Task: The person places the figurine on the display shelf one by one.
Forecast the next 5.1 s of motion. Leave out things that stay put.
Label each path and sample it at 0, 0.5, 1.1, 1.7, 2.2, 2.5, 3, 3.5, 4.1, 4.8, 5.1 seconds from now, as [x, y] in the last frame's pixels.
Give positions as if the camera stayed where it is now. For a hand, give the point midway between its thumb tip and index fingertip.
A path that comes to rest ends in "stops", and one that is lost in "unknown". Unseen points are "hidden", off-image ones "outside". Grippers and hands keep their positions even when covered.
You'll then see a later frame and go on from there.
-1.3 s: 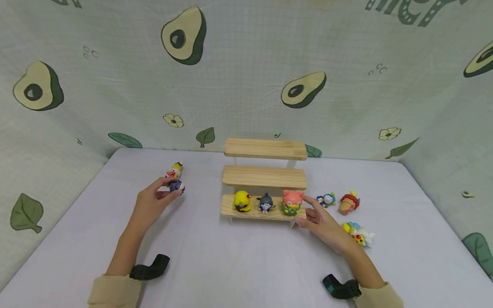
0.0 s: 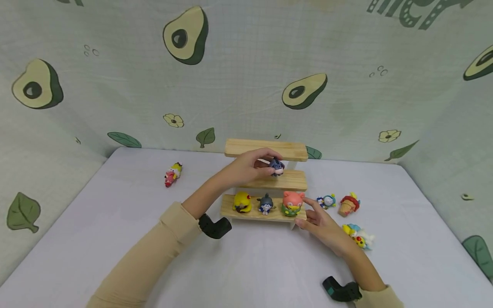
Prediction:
small blue-purple donkey figurine: [277, 168] [288, 173] [291, 176] stops
left hand: [280, 166] [294, 172] [298, 178] [297, 178] [299, 178] [296, 176] [262, 155] [210, 148] [171, 163] [169, 169] [173, 174]

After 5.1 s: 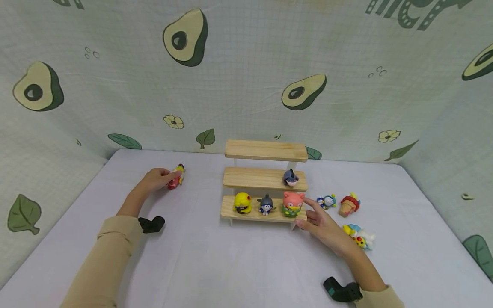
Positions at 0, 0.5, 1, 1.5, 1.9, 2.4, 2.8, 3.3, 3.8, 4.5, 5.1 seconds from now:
pink bear ice-cream figurine: [176, 177] [175, 178] [171, 177] [175, 173] [188, 169] [205, 170] [222, 170] [237, 168] [249, 167] [262, 167] [266, 166]
left hand: [174, 175] [173, 176] [169, 173] [178, 171] [192, 168] [211, 169] [227, 171] [242, 169] [256, 170] [265, 169] [268, 170]

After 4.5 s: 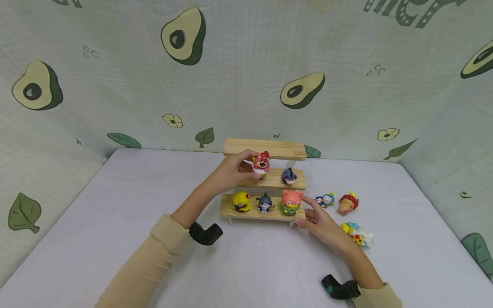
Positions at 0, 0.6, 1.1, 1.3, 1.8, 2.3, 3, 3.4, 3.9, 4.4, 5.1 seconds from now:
left hand: [263, 168] [267, 168] [266, 169] [267, 170] [270, 171] [270, 171] [272, 170] [267, 169] [238, 173] [222, 194] [228, 205]

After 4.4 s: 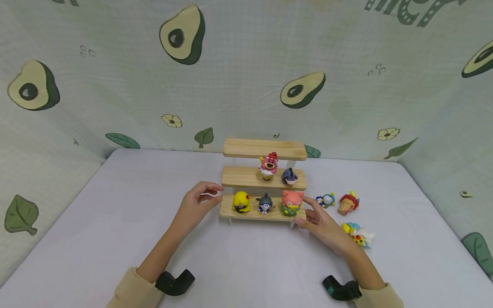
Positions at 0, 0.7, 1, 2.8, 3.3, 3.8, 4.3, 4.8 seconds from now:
yellow Pikachu figurine with white hat: [359, 234] [359, 234] [359, 234] [359, 234] [358, 235] [358, 234] [353, 226] [342, 213]
left hand: [222, 195] [228, 206] [229, 205] unknown
right hand: [301, 210] [300, 210] [300, 210] [365, 225] [366, 236] [364, 236] [363, 227] [351, 215]

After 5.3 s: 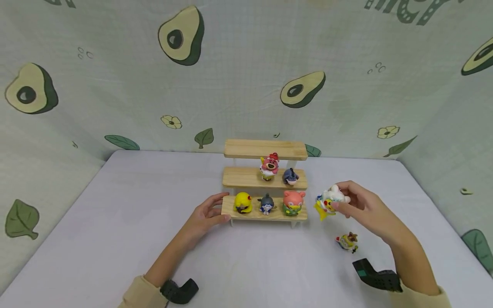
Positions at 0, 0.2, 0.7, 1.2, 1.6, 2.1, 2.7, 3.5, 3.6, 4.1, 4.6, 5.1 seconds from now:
yellow Pikachu figurine with white hat: [331, 201] [325, 193] [275, 172] [244, 162] [240, 163] [242, 166] stops
right hand: [335, 200] [325, 191] [276, 175] [244, 162] [238, 162] [239, 163] [239, 164] [247, 155] [252, 154] [269, 164] [267, 170] [268, 169]

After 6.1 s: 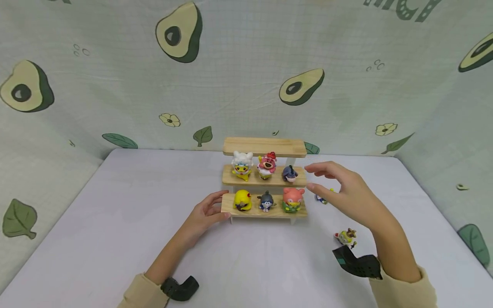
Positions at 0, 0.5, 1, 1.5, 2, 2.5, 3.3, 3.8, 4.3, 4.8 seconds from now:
crowned SpongeBob figurine: [346, 238] [346, 238] [346, 238] [346, 237] [347, 237] [349, 216] [313, 163] [288, 145] [260, 132] [245, 132]
right hand: [310, 179] [345, 212] [353, 238] [352, 242] [352, 240] [353, 220] [316, 163] [291, 143] [262, 129] [244, 129]

